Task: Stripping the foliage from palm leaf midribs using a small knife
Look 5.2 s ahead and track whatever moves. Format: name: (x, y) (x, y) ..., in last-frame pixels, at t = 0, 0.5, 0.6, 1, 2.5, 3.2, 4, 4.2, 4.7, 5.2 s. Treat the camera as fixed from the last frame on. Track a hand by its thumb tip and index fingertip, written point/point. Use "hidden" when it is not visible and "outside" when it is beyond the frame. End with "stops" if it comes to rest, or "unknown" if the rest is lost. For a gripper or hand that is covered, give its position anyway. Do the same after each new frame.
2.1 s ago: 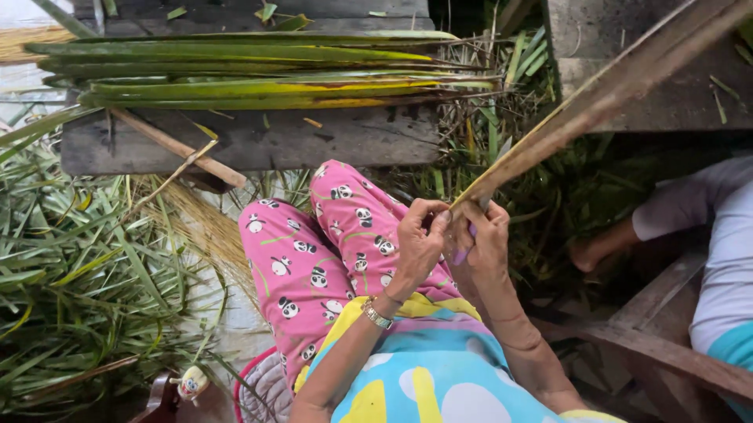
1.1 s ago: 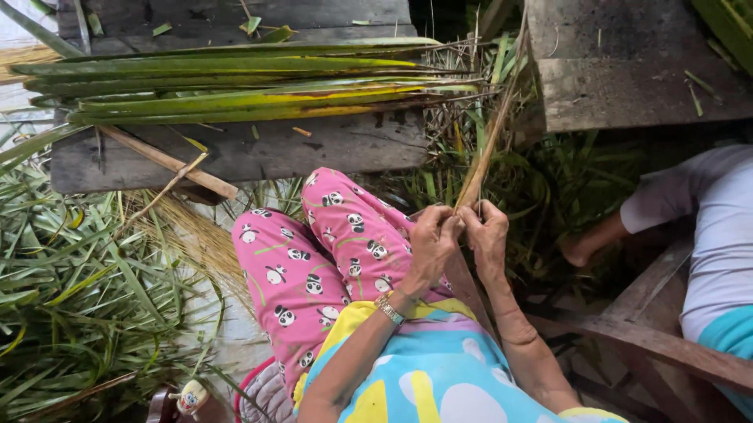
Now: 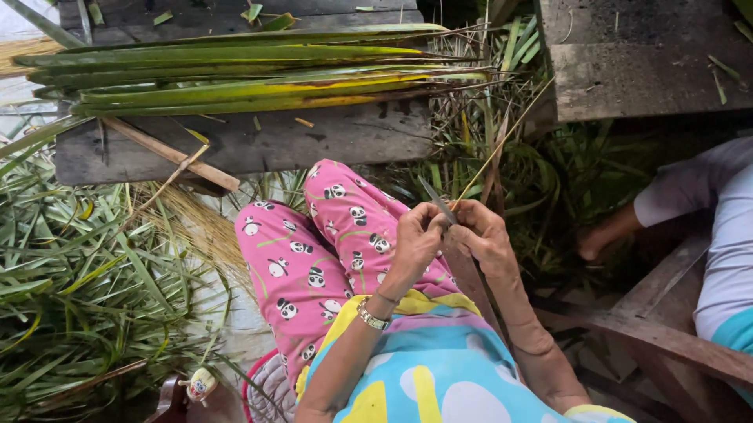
small knife with purple handle: (445, 211) (443, 210) (441, 210) (440, 207) (432, 216) (493, 198) (476, 220) (485, 215) (493, 197) (532, 173)
dry brown palm leaflet with yellow midrib: (488, 159) (491, 154) (490, 153) (487, 146) (476, 154) (476, 191) (467, 192) (462, 203) (449, 220) (429, 236)
left hand: (446, 218)/(449, 221) (441, 222)/(444, 228) (438, 224)/(442, 229) (438, 226)/(442, 229) (428, 221)/(436, 226) (419, 256)/(424, 262) (418, 263)/(421, 267) (404, 278)/(408, 283) (392, 294)/(396, 295) (375, 307)/(380, 306)
right hand: (450, 228)/(448, 208) (446, 226)/(448, 217) (445, 226)/(449, 216) (439, 222)/(442, 209) (434, 231)/(435, 214) (485, 182)/(481, 174) (466, 203)/(464, 197) (475, 192)/(476, 186) (484, 179)/(480, 172) (539, 148)/(534, 147)

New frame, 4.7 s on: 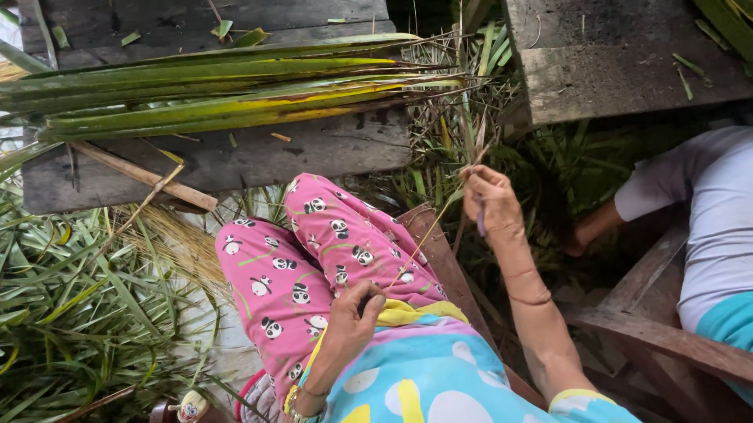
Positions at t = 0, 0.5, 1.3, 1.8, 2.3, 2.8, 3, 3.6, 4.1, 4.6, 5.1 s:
small knife with purple handle: (478, 197) (515, 172) (463, 229) (490, 191) (499, 176) (466, 172) (442, 173) (430, 215) (451, 199) (403, 216) (458, 201)
dry brown palm leaflet with yellow midrib: (435, 223) (416, 240) (450, 199) (432, 228) (363, 197) (187, 109) (246, 109) (417, 203) (415, 219) (416, 200) (421, 215)
left hand: (382, 301)/(386, 301) (366, 314)/(371, 313) (397, 270)/(399, 275) (365, 311)/(365, 309) (293, 246)/(299, 245) (209, 137)/(198, 122) (270, 116)/(261, 95) (404, 215)/(407, 220) (400, 234)/(406, 242) (402, 219)/(408, 228) (402, 234)/(407, 246)
right hand: (468, 180)/(464, 173) (520, 147)/(516, 146) (449, 206)/(443, 200) (490, 168)/(479, 164) (495, 167)/(490, 164) (460, 177)/(456, 172) (438, 187)/(437, 172) (421, 216)/(414, 198) (442, 183)/(438, 177) (404, 229)/(396, 213) (451, 180)/(444, 175)

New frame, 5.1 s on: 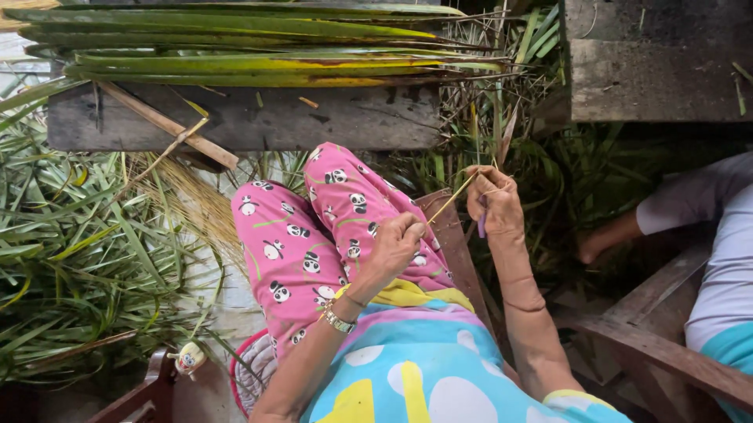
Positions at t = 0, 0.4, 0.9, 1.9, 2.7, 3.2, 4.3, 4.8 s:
small knife with purple handle: (480, 200) (508, 194) (443, 210) (441, 220) (527, 166) (505, 192) (513, 164) (535, 178)
dry brown palm leaflet with yellow midrib: (441, 209) (433, 200) (442, 198) (439, 202) (385, 219) (180, 271) (214, 237) hidden
left hand: (420, 226)/(424, 238) (408, 221)/(414, 225) (418, 221)/(424, 232) (415, 226)/(418, 232) (360, 256)/(360, 260) (180, 277)/(183, 269) (246, 254)/(236, 254) (221, 156)/(228, 151)
right hand: (477, 178)/(470, 171) (505, 174)/(500, 168) (439, 216)/(436, 207) (430, 219)/(424, 210) (527, 157)/(523, 151) (501, 185)/(502, 187) (501, 180)/(524, 165) (534, 192)/(546, 182)

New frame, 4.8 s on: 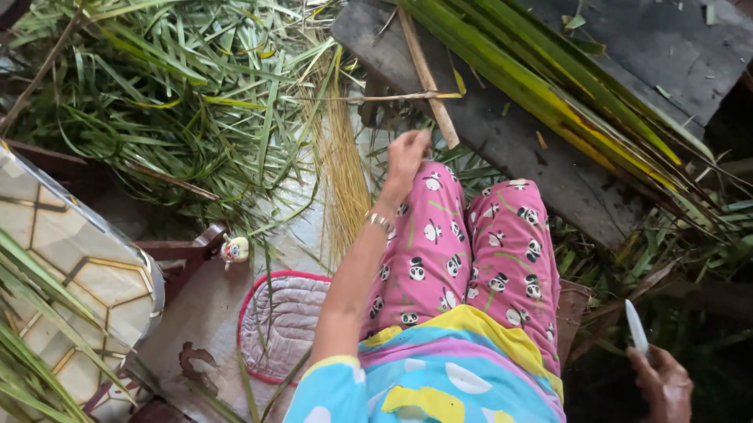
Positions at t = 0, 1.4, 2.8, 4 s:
small knife with purple handle: (640, 341) (592, 335) outside outside
dry tan folded palm leaflet: (427, 78) (563, 235) (607, 268) outside
left hand: (429, 135)/(429, 133) (562, 291)/(564, 269) (528, 234)/(529, 229) (688, 373)/(721, 313)
right hand: (634, 353)/(644, 350) (585, 336)/(587, 325) outside (741, 335)/(729, 322)

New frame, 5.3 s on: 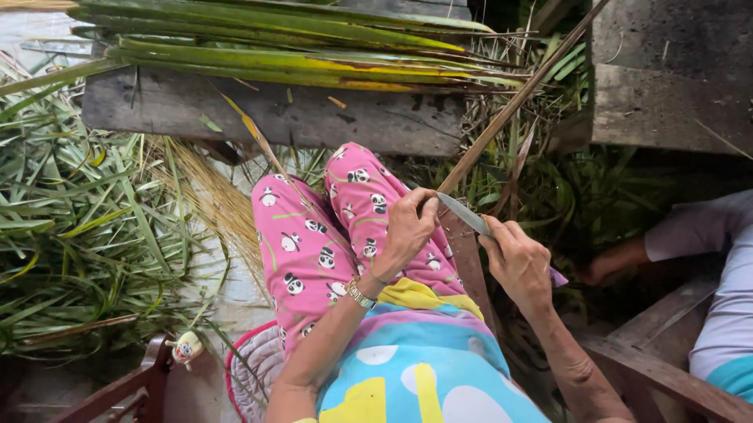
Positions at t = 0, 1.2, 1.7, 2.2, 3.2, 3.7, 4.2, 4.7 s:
small knife with purple handle: (485, 230) (489, 231) (489, 232) (487, 229) (639, 120) (501, 200) (515, 196) (523, 222)
dry tan folded palm leaflet: (506, 114) (487, 140) (495, 143) (485, 139) (481, 172) (552, 132) (536, 158) (474, 164)
left hand: (434, 201)/(443, 198) (435, 200)/(437, 204) (437, 203)/(436, 206) (435, 201)/(433, 205) (400, 240)/(408, 240) (455, 211)/(458, 208) (464, 199)/(468, 208) (454, 207)/(460, 208)
right hand: (479, 239)/(482, 220) (483, 241)/(487, 221) (484, 242)/(487, 222) (481, 238)/(483, 218) (636, 125)/(648, 116) (483, 193)/(485, 202) (499, 199)/(500, 210) (522, 224)/(520, 208)

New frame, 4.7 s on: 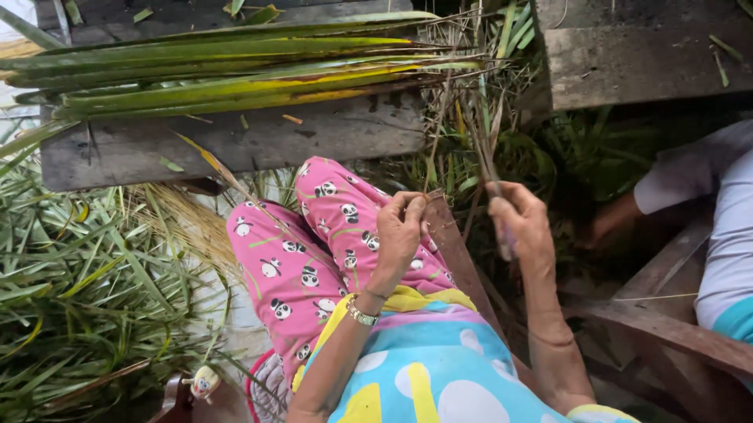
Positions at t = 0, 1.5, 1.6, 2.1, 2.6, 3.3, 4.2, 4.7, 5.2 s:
small knife with purple handle: (497, 200) (474, 200) (483, 194) (513, 153) (423, 214) (454, 204) (498, 164) (412, 239) (451, 214)
dry tan folded palm leaflet: (433, 153) (463, 182) (462, 185) (436, 160) (469, 154) (465, 163) (435, 219) (452, 168) (438, 203)
left hand: (421, 199)/(428, 199) (409, 257)/(410, 260) (397, 268)/(399, 270) (359, 256)/(361, 258) (419, 219)/(423, 222) (418, 240)/(420, 243) (361, 314)/(363, 319) (405, 255)/(409, 255) (388, 285)/(390, 287)
right hand: (495, 202)/(491, 187) (466, 182)/(469, 176) (476, 170)/(475, 166) (508, 156)/(506, 143) (423, 226)/(420, 206) (448, 198)/(443, 187) (499, 141)/(490, 141) (416, 252)/(404, 235) (443, 201)/(436, 196)

